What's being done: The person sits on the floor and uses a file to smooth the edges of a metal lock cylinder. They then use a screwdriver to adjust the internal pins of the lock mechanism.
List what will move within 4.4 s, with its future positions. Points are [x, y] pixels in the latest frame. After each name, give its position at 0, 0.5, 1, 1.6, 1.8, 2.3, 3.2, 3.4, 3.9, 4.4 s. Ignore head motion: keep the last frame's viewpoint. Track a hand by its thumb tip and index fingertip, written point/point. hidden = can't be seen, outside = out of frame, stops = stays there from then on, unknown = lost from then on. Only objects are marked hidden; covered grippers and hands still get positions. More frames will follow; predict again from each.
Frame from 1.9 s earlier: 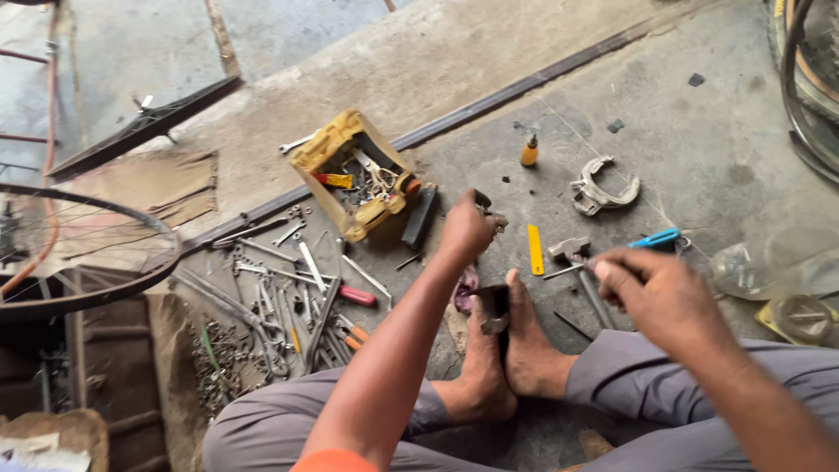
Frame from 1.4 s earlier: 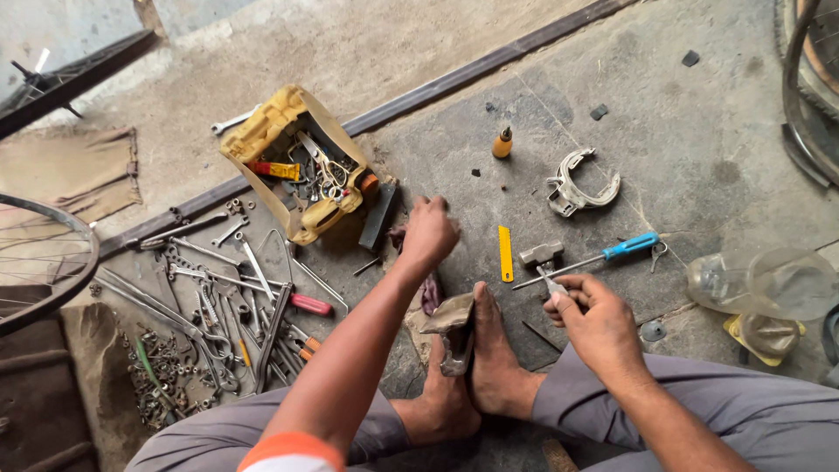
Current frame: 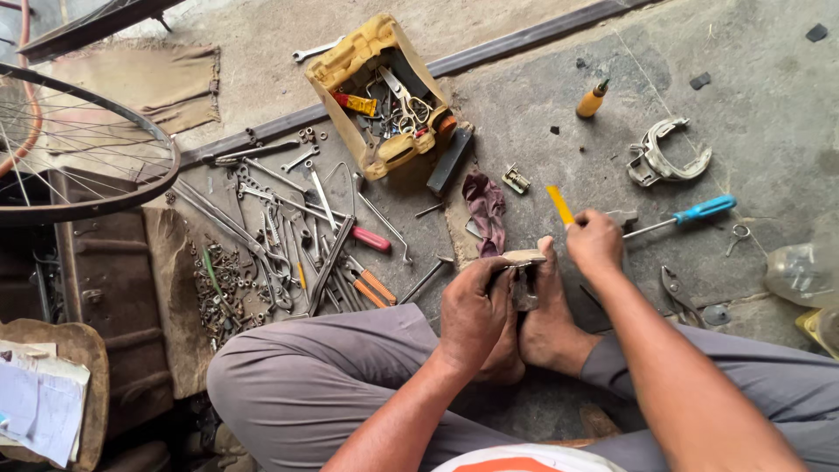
flat yellow file: [562, 207] [557, 277] [545, 278] [543, 270] [542, 273] [545, 272] [544, 261] [541, 258] [600, 255] [539, 256]
right hand: [565, 222]/[576, 217] [561, 294]/[564, 254] [545, 294]/[549, 256] [547, 288]/[550, 251] [549, 287]/[551, 252] [550, 291]/[552, 250] [547, 279]/[549, 241] [547, 280]/[548, 240] [606, 279]/[610, 235] [543, 276]/[544, 237]

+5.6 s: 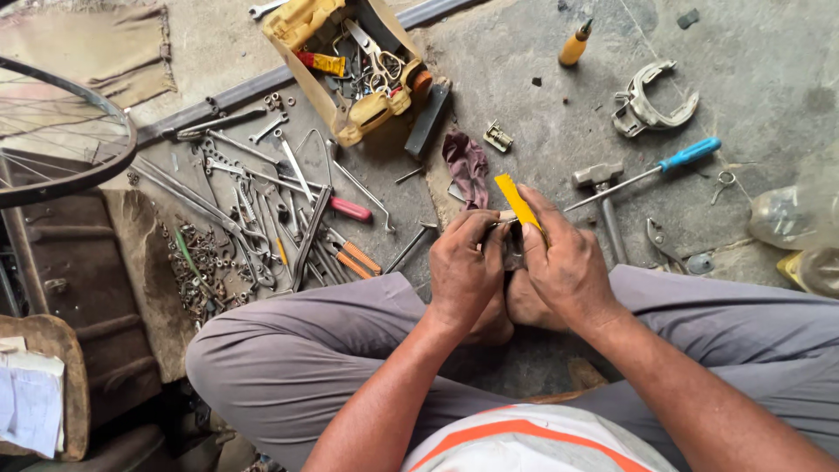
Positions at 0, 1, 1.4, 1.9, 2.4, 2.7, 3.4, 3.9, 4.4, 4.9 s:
right hand: [527, 227]/[526, 187] [528, 227]/[526, 189] [529, 222]/[529, 183] [536, 229]/[534, 193] [524, 230]/[524, 188] [528, 255]/[529, 205] [527, 229]/[527, 189] [525, 250]/[531, 194] [535, 232]/[535, 192] [535, 228]/[534, 186]

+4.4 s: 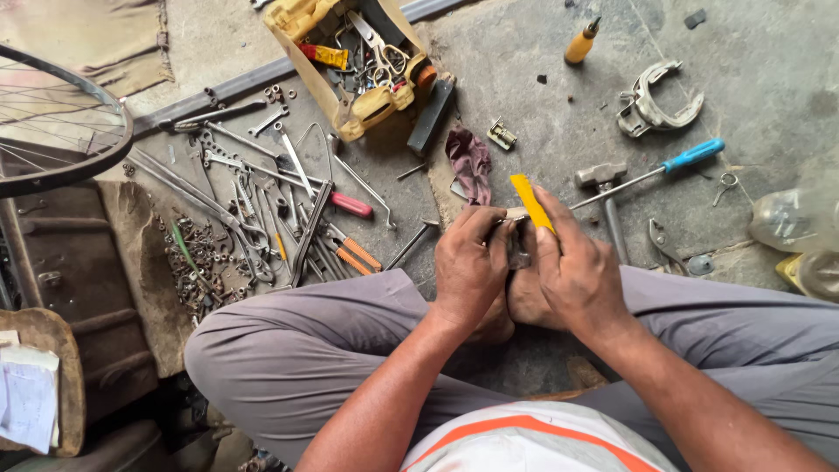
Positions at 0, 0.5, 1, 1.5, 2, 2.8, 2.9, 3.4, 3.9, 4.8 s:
flat yellow file: [534, 207] [532, 203] [526, 205] [517, 203] [526, 210] [520, 201] [519, 203] [523, 203] [552, 250] [559, 205]
small metal key: [514, 219] [514, 218] [512, 218] [511, 218] [514, 221] [512, 219] [511, 220] [515, 220] [521, 220] [449, 108]
left hand: [508, 221]/[505, 214] [510, 223]/[505, 217] [509, 226]/[504, 219] [508, 228]/[502, 220] [512, 237]/[508, 221] [506, 237]/[507, 221] [506, 236]/[507, 220] [509, 237]/[510, 219] [511, 238]/[512, 222] [443, 122]/[449, 117]
right hand: [540, 230]/[541, 190] [539, 226]/[540, 185] [533, 227]/[534, 187] [529, 227]/[525, 185] [537, 238]/[535, 194] [528, 224]/[526, 183] [528, 228]/[526, 188] [532, 226]/[531, 184] [566, 278]/[563, 236] [569, 226]/[570, 184]

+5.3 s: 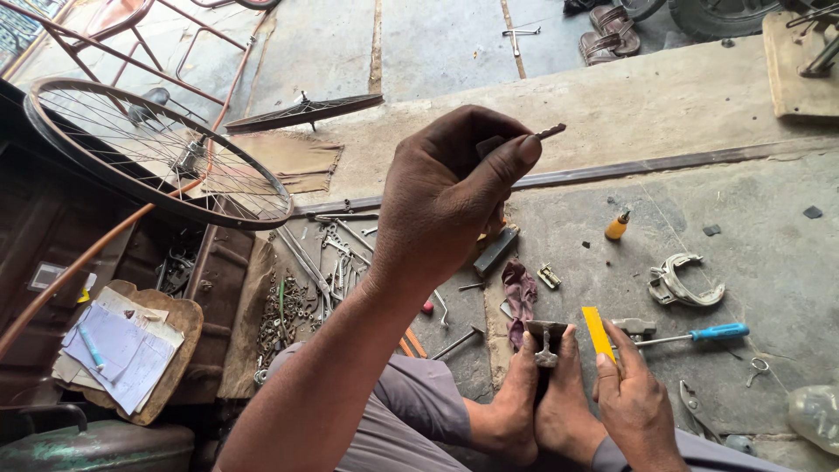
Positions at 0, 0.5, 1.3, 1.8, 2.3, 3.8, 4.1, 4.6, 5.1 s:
flat yellow file: [598, 336] [604, 334] [564, 321] [561, 323] [559, 320] [575, 320] [566, 323] stops
small metal key: [531, 138] [547, 313] [544, 318] [545, 319] [545, 321] [557, 324] stops
left hand: [534, 147]/[531, 151] [543, 312]/[543, 316] [544, 320]/[534, 320] [545, 321]/[539, 322] [545, 321]/[539, 319] stops
right hand: [602, 356]/[611, 325] [607, 356]/[617, 327] [566, 340]/[573, 307] [562, 345]/[568, 308] [563, 344]/[567, 310] [583, 337]/[587, 309] [578, 335]/[577, 309] [580, 336]/[577, 313] [574, 335]/[577, 304]

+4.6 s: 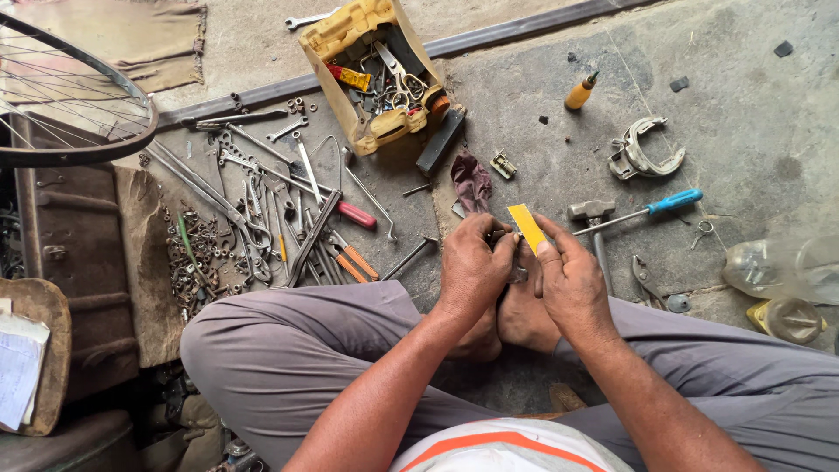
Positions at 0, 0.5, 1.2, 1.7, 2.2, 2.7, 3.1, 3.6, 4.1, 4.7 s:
flat yellow file: [530, 231] [528, 228] [542, 262] [530, 220] [526, 221] [556, 234] [524, 219] [525, 214] [552, 260] [527, 223]
right hand: [541, 243]/[535, 218] [536, 244]/[537, 210] [552, 286]/[551, 245] [538, 238]/[539, 206] [530, 242]/[535, 206] [565, 256]/[567, 220] [532, 238]/[534, 209] [528, 238]/[535, 202] [559, 285]/[561, 244] [534, 240]/[535, 207]

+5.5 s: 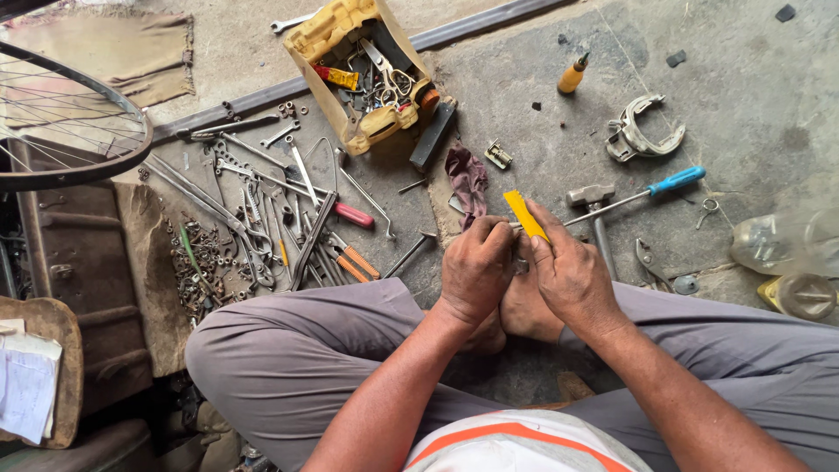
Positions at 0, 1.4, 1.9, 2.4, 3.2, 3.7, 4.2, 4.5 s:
flat yellow file: [527, 219] [528, 214] [535, 233] [539, 216] [530, 224] [558, 275] [595, 235] [583, 232]
small metal key: [515, 226] [517, 224] [517, 224] [520, 227] [515, 224] [518, 224] [501, 179] [505, 44]
left hand: [515, 242]/[510, 230] [515, 239]/[511, 229] [514, 237]/[511, 228] [514, 238]/[509, 233] [514, 238]/[511, 231] [511, 232]/[504, 235] [496, 183]/[496, 185] [485, 59]/[495, 64]
right hand: [532, 239]/[535, 205] [532, 232]/[535, 197] [539, 258]/[545, 218] [549, 233]/[546, 197] [538, 243]/[541, 206] [570, 298]/[569, 257] [597, 248]/[607, 237] [587, 242]/[594, 232]

